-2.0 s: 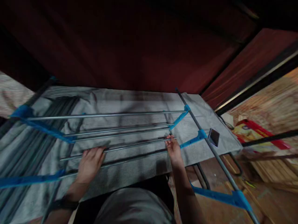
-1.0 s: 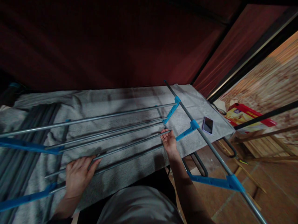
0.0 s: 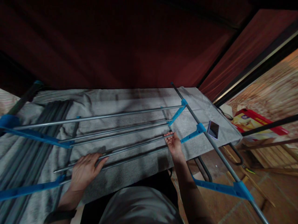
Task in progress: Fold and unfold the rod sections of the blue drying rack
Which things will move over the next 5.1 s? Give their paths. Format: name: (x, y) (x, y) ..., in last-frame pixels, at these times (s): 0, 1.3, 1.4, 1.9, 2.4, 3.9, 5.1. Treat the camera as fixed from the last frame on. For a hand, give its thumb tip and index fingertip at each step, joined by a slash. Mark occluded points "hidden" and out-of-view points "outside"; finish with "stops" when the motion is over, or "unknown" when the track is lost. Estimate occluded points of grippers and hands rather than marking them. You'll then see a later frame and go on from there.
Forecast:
silver metal rod: (124, 149) (123, 148) (122, 148) (122, 149) (126, 149) (130, 148) (130, 148)
left hand: (106, 159)/(102, 158) (106, 159)/(103, 157) (105, 158)/(103, 157) (108, 157)/(107, 155) (108, 156)/(108, 155) (105, 157)/(114, 152) (106, 157)/(114, 153)

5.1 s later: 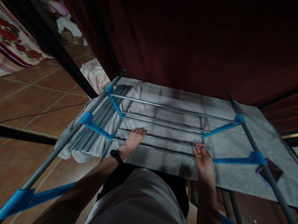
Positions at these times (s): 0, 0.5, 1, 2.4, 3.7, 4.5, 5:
left hand: (140, 136)/(146, 135) (140, 135)/(145, 134) (140, 135)/(145, 133) (140, 135)/(143, 134) (142, 135)/(141, 134) stops
right hand: (202, 147)/(203, 146) (202, 147)/(203, 146) (203, 147)/(203, 146) (203, 147)/(204, 146) (202, 146)/(203, 147) (208, 143)/(204, 143) (211, 139)/(208, 138)

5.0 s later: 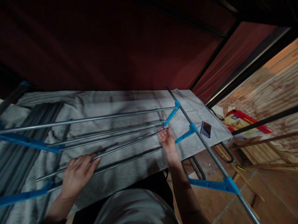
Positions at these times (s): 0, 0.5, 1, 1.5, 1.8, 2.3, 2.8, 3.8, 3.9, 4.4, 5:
silver metal rod: (117, 148) (113, 149) (116, 150) (116, 151) (115, 149) (119, 139) (119, 138) (113, 133) (116, 131) (117, 131) (114, 128)
left hand: (99, 162)/(97, 158) (100, 159)/(98, 157) (102, 160)/(101, 159) (101, 161)/(100, 158) (101, 160)/(101, 156) (103, 153)/(103, 149) (104, 150)/(103, 146) (101, 139)/(99, 136) (100, 139)/(100, 136) (101, 136)/(99, 135) (99, 133)/(98, 130)
right hand: (168, 128)/(166, 129) (163, 129)/(161, 132) (163, 129)/(160, 133) (164, 129)/(161, 132) (163, 125)/(160, 128) (164, 115)/(160, 118) (164, 115)/(161, 117) (171, 121)/(174, 118) (172, 121)/(175, 117) (170, 121)/(172, 114) (169, 120)/(172, 115)

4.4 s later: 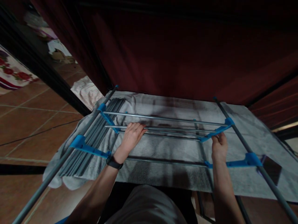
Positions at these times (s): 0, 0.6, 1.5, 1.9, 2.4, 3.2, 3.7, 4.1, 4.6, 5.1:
silver metal rod: (157, 129) (156, 126) (157, 124) (153, 128) (153, 127) (153, 126) (152, 125) stops
left hand: (147, 130)/(145, 129) (146, 128)/(146, 125) (147, 126)/(147, 125) (146, 128)/(147, 125) (142, 130)/(143, 125) (96, 111)/(108, 117) (96, 111)/(107, 118) (95, 111)/(104, 119) (92, 111)/(103, 120) unknown
right hand: (212, 137)/(215, 130) (211, 136)/(216, 131) (211, 136)/(215, 131) (197, 141)/(207, 133) (156, 129)/(149, 124) (158, 128)/(150, 123) (116, 124)/(111, 117) (114, 122)/(109, 118) (108, 122)/(109, 118) (110, 121)/(109, 120)

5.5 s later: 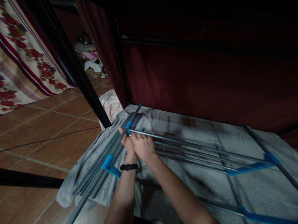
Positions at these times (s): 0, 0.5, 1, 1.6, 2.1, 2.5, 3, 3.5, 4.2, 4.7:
silver metal rod: (175, 150) (178, 148) (179, 150) (179, 150) (179, 151) (180, 151) (179, 150) (181, 148) stops
left hand: (120, 125)/(125, 136) (121, 127)/(130, 134) (125, 131)/(131, 138) (126, 131)/(132, 138) (127, 132)/(131, 139) (127, 132)/(132, 139) (126, 132)/(131, 139) (121, 124)/(131, 128) stops
right hand: (133, 138)/(131, 135) (136, 138)/(136, 138) (138, 140)/(136, 141) (138, 141)/(137, 141) (138, 141)/(137, 141) (138, 140)/(136, 141) (137, 141)/(136, 139) (151, 135)/(150, 134) (150, 137)/(149, 138) (150, 137)/(149, 137)

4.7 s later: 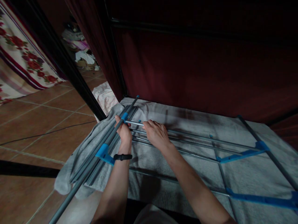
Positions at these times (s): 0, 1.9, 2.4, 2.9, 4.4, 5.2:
blue and grey drying rack frame: (168, 155) (182, 153) (182, 154) (180, 154) (175, 151) (178, 153)
right hand: (144, 127)/(143, 128) (244, 155)/(258, 146) (245, 156)/(256, 145) (227, 166)/(235, 158) unknown

